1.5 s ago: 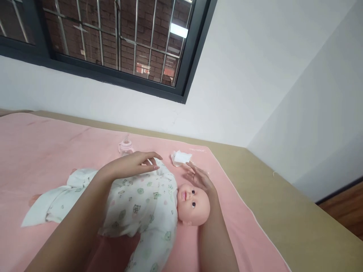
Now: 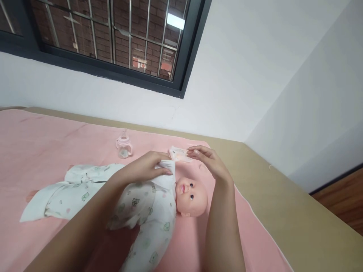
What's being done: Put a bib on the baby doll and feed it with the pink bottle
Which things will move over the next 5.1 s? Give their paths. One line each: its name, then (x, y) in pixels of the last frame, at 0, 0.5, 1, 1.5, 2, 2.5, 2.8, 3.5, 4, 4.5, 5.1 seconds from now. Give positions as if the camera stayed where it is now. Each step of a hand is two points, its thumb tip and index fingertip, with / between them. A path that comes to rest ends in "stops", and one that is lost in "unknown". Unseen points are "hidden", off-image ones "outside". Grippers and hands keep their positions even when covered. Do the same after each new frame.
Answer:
white wipe cloth: (167, 168) (177, 178) (175, 178) (176, 182) (179, 185) (180, 186) (181, 179) (180, 179) (178, 177) (179, 182) (181, 186)
left hand: (173, 171)/(167, 175) (170, 178)/(180, 186) (164, 175)/(181, 185) (163, 178)/(180, 190) (165, 182)/(181, 195) (165, 183)/(175, 196) (168, 181)/(178, 191) (166, 178)/(180, 185) (167, 179)/(176, 188) (164, 182)/(176, 192) (166, 185)/(171, 193)
right hand: (193, 152)/(188, 152) (193, 160)/(191, 161) (187, 164)/(188, 163) (187, 164)/(188, 162) (186, 164)/(186, 163) (185, 166)/(185, 163) (186, 163)/(185, 163) stops

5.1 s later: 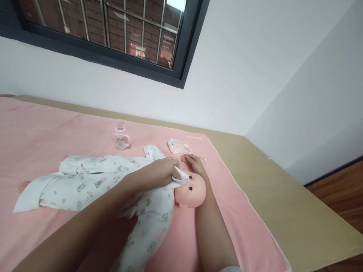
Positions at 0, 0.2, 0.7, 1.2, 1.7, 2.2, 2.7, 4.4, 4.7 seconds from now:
white wipe cloth: (180, 178) (180, 177) (172, 163) (163, 152) (161, 149) (183, 150) (184, 143) (176, 145) (176, 145)
left hand: (164, 177)/(169, 185) (164, 176)/(173, 186) (156, 159)/(168, 167) (153, 145)/(161, 146) (155, 144)/(160, 145) (138, 131)/(143, 126) (111, 118)/(116, 117) (120, 136)/(107, 122) (128, 140)/(124, 133)
right hand: (186, 156)/(185, 156) (186, 155)/(185, 155) (188, 176)/(179, 171) (173, 165)/(166, 166) (171, 158)/(164, 156) (194, 148)/(193, 147) (191, 138)/(189, 137) (202, 163)/(209, 156) (202, 162)/(208, 156)

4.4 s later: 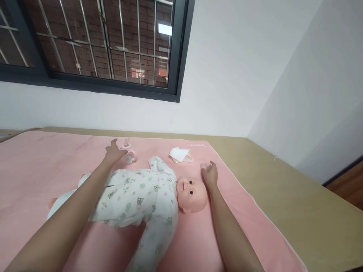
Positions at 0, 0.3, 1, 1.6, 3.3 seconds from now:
pink baby bottle: (129, 153) (128, 152) (137, 145) (160, 166) (170, 170)
clear bottle cap: (205, 166) (206, 166) (205, 167) (183, 148) (181, 153)
left hand: (127, 152)/(115, 141) (134, 154)/(131, 149) (142, 147)/(140, 137) (160, 173)/(163, 147) (169, 175)/(167, 142)
right hand: (204, 169)/(211, 162) (204, 169)/(210, 162) (203, 166)/(210, 160) (180, 155)/(188, 141) (161, 183)/(188, 140)

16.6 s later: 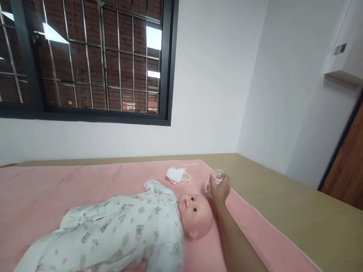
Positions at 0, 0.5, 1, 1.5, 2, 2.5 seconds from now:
pink baby bottle: (215, 185) (215, 185) (213, 171) (176, 187) (158, 178) (126, 175)
clear bottle cap: (218, 175) (218, 174) (218, 159) (179, 159) (196, 151) hidden
left hand: (204, 240)/(222, 224) outside unknown
right hand: (212, 175)/(221, 174) (210, 174)/(220, 172) (209, 159)/(219, 156) (168, 167)/(173, 162) (188, 155)/(187, 150) unknown

